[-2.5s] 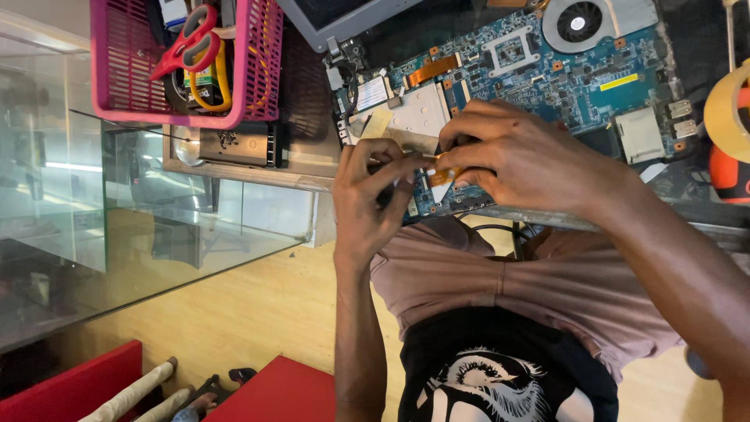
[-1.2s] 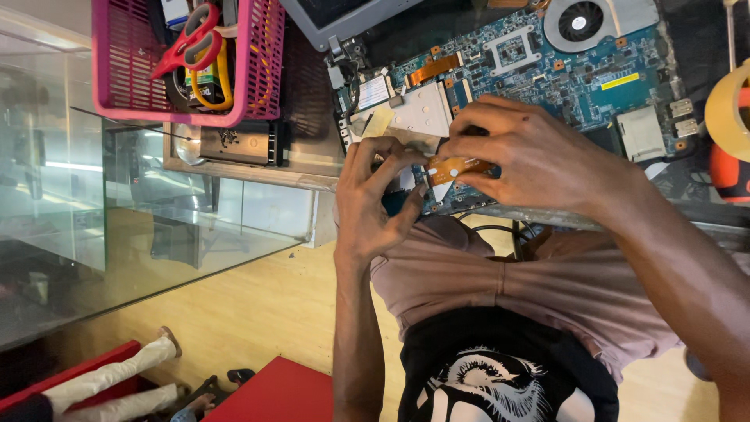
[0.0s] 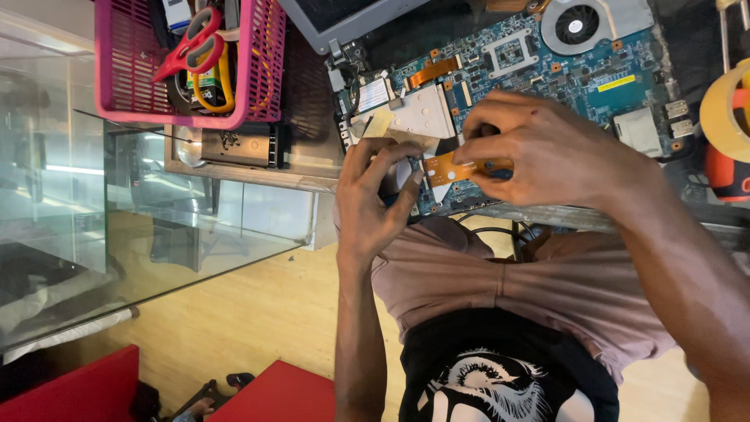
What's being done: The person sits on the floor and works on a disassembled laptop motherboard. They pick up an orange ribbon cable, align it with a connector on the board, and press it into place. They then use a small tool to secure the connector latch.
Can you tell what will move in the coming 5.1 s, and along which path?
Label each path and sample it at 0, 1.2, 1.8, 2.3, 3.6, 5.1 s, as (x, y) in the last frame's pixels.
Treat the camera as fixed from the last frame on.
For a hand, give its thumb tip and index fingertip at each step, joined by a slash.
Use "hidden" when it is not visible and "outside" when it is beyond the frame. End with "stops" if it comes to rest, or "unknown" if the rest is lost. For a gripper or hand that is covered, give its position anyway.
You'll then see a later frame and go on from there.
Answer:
left hand: (420, 172)/(419, 153) (407, 172)/(425, 169) (413, 163)/(425, 165) (418, 160)/(430, 162) (415, 164)/(428, 160) (416, 161)/(417, 155)
right hand: (473, 181)/(457, 158) (469, 181)/(451, 161) (468, 177)/(451, 157) (466, 183)/(450, 158) (453, 192)/(433, 151) (451, 187)/(433, 153)

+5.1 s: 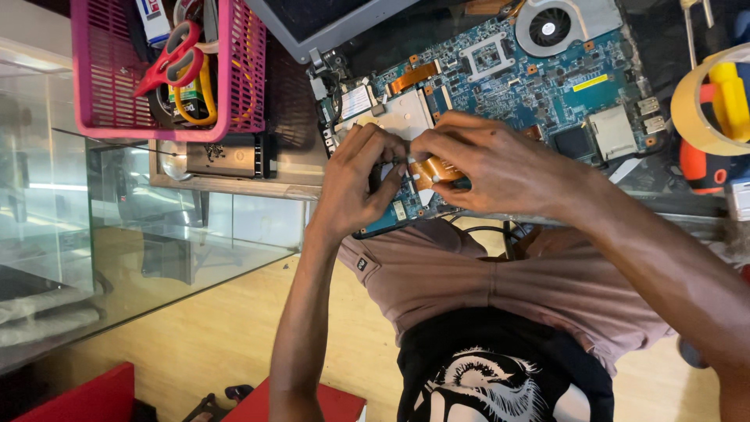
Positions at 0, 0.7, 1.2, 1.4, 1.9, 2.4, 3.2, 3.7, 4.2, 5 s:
left hand: (402, 165)/(402, 159) (401, 171)/(401, 166) (401, 173)/(409, 170) (399, 172)/(409, 172) (398, 164)/(407, 166) (399, 164)/(403, 165) (392, 172)/(411, 170) (396, 180)/(401, 168) (405, 174)/(404, 166) (402, 182)/(406, 166)

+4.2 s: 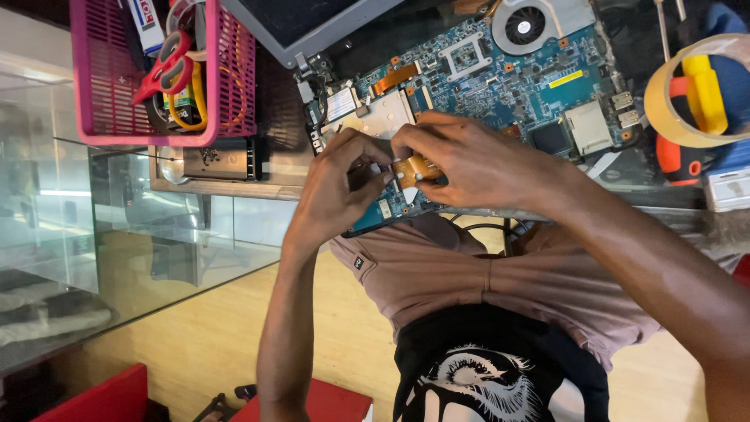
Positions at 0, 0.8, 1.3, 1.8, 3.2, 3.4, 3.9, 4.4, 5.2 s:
orange Sony ribbon cable: (424, 170) (423, 169) (425, 168) (425, 168) (429, 168) (415, 171) (410, 165) (447, 164) (452, 154)
left hand: (385, 174)/(384, 166) (384, 181)/(386, 166) (384, 172)/(384, 161) (375, 176)/(386, 159) (393, 170)/(391, 150) (380, 161)/(392, 149) (384, 172)/(393, 152) (403, 167)/(395, 151) (403, 161)/(393, 153)
right hand: (424, 188)/(403, 159) (421, 186)/(401, 158) (425, 190)/(400, 157) (423, 189)/(400, 162) (420, 164)/(422, 130) (415, 160)/(419, 126) (422, 155)/(414, 113) (432, 97)/(435, 101) (423, 214)/(411, 186)

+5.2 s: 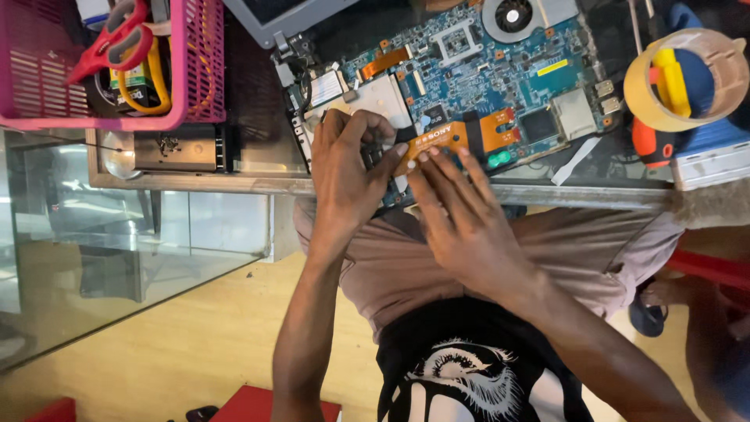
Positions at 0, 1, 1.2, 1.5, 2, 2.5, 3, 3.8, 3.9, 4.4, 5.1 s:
orange Sony ribbon cable: (457, 137) (443, 136) (442, 135) (446, 133) (456, 131) (460, 128) (464, 128) (472, 122) (469, 120) (474, 122) (470, 133)
left hand: (399, 147)/(390, 138) (372, 155)/(382, 138) (379, 162)/(380, 147) (389, 181)/(387, 153) (393, 178)/(401, 163) (389, 186)/(400, 165) (394, 179)/(394, 154) (389, 160)/(392, 139) (388, 163)/(390, 144) (393, 158)/(394, 143) (436, 167)/(453, 142)
right hand: (423, 201)/(411, 171) (420, 178)/(400, 150) (420, 178)/(400, 152) (418, 176)/(404, 151) (432, 173)/(409, 144) (432, 172)/(414, 144) (426, 170)/(415, 151) (424, 162)/(404, 142) (424, 163)/(404, 142) (429, 162)/(407, 143) (571, 174)/(569, 172)

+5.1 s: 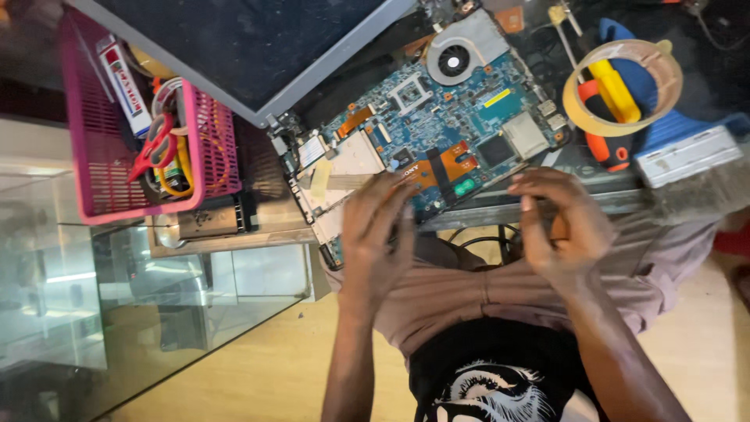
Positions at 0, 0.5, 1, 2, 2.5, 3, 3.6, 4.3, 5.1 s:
orange Sony ribbon cable: (424, 172) (426, 173) (430, 171) (451, 173) (426, 170) (431, 171) (437, 169) (432, 166) (440, 165)
left hand: (405, 205)/(411, 183) (448, 176)/(436, 139) (455, 179)/(436, 140) (472, 180)/(467, 159) (456, 166)/(443, 141) (465, 181)/(441, 137) (449, 187)/(442, 164) (450, 181)/(452, 168) (452, 184)/(451, 168)
right hand: (522, 193)/(520, 192) (515, 172)/(510, 173) (482, 157)/(474, 145) (496, 145)/(484, 139) (485, 147)/(477, 134) (490, 145)/(478, 136) (483, 140)/(468, 133) (483, 139)/(471, 134) (485, 141)/(475, 136)

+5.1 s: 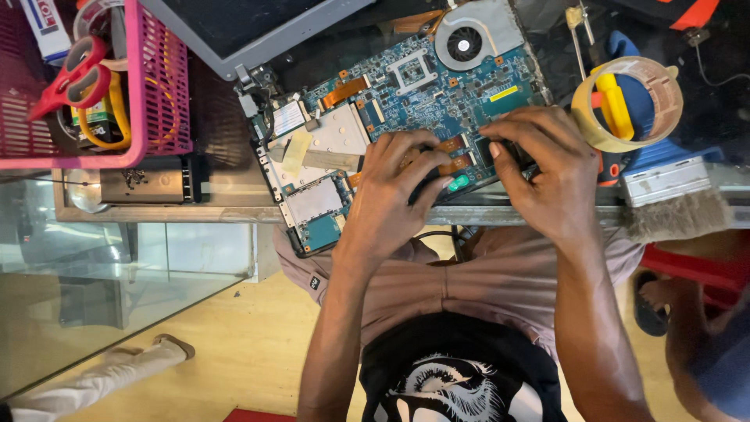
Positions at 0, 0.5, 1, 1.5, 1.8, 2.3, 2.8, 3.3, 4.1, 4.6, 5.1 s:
orange Sony ribbon cable: (441, 155) (442, 157) (446, 156) (445, 156) (452, 157) (372, 178) (372, 178) (373, 179) (380, 177) (393, 165) (435, 164)
left hand: (450, 177)/(453, 160) (450, 178)/(454, 167) (450, 176)/(453, 164) (455, 177)/(454, 166) (448, 185)/(456, 166) (450, 191)/(461, 162) (465, 202)/(465, 167) (471, 201)/(463, 165) (467, 199)/(460, 160) (468, 204)/(461, 161) (439, 184)/(448, 146)
right hand: (494, 137)/(485, 129) (494, 137)/(484, 131) (494, 136)/(484, 128) (491, 139)/(479, 135) (488, 140)/(477, 137) (487, 144)/(475, 138) (486, 143)/(475, 139) (486, 145)/(478, 139) (478, 164)/(475, 145) (476, 158)/(468, 137) (463, 160)/(466, 131)

